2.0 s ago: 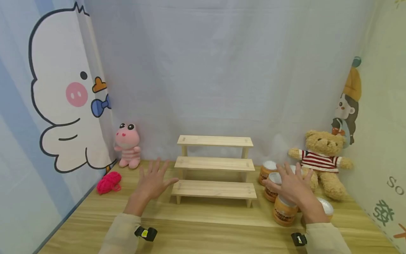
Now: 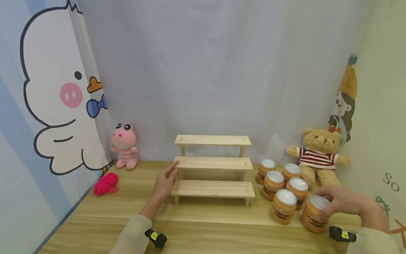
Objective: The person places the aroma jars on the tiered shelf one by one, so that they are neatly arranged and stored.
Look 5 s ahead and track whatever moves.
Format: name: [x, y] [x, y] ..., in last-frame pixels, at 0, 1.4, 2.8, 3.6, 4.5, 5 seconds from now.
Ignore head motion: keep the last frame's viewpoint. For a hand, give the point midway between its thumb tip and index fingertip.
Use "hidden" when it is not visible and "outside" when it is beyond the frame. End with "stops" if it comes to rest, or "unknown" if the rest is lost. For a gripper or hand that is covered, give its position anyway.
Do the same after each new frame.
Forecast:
orange aroma jar with white lid: [315, 213] [287, 166] [222, 144] [206, 133] [203, 129] [203, 129]
right hand: [306, 201] [281, 157] [218, 135] [203, 125] [202, 121] [206, 121]

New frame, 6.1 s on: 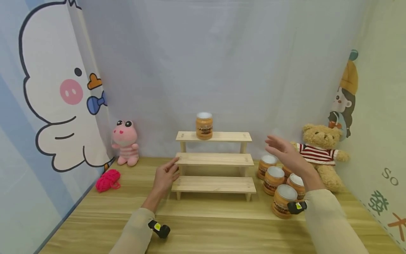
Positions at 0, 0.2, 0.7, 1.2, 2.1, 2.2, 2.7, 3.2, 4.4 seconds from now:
orange aroma jar with white lid: [296, 187] [296, 187] [296, 187] [297, 187] [302, 183] [304, 181] [305, 168] [280, 159] [234, 131]
right hand: [259, 140] [268, 151] [286, 166] [287, 174] [294, 173] [295, 171] [297, 160] [274, 151] [229, 122]

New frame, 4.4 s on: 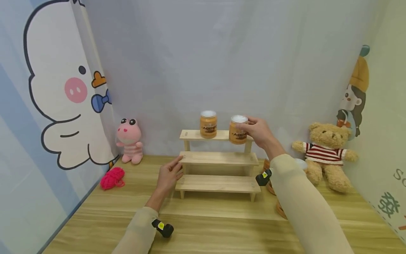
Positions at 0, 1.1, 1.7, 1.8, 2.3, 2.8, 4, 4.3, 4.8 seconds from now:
orange aroma jar with white lid: [301, 166] [301, 166] [301, 166] [301, 166] [301, 166] [301, 166] [300, 166] [305, 156] [293, 144]
right hand: [234, 121] [229, 117] [239, 124] [242, 125] [271, 138] [290, 152] [291, 156] [293, 144] [283, 134]

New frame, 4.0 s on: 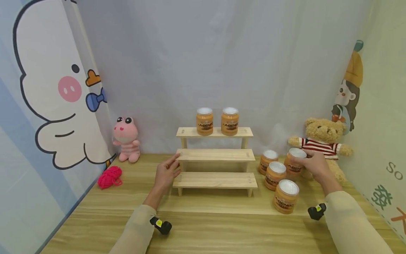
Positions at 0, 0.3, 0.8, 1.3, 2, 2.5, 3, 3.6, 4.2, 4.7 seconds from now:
orange aroma jar with white lid: [295, 162] [299, 151] [287, 140] [256, 143] [224, 149] [213, 146] [209, 145] stops
right hand: [287, 152] [289, 140] [279, 130] [249, 134] [217, 140] [208, 138] [203, 137] [204, 135] [227, 139] [263, 160]

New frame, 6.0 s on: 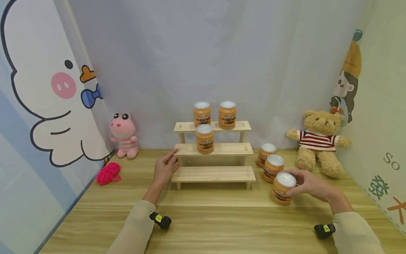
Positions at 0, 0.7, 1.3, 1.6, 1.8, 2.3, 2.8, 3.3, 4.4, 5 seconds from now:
orange aroma jar with white lid: [283, 188] [271, 180] [250, 166] [243, 157] [241, 153] [234, 146] [229, 142] [229, 140] stops
right hand: [275, 179] [265, 170] [245, 157] [239, 148] [236, 143] [228, 137] [224, 134] [225, 132] [229, 131] [231, 131]

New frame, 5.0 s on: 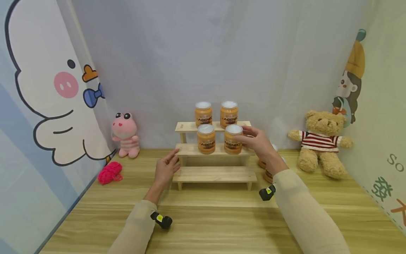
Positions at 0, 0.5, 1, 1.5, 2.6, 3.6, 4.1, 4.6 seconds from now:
orange aroma jar with white lid: [270, 174] [270, 174] [270, 174] [276, 170] [275, 164] [237, 168] [221, 167] [213, 166]
right hand: [233, 131] [250, 135] [271, 146] [271, 158] [268, 154] [231, 159] [216, 158] [209, 157]

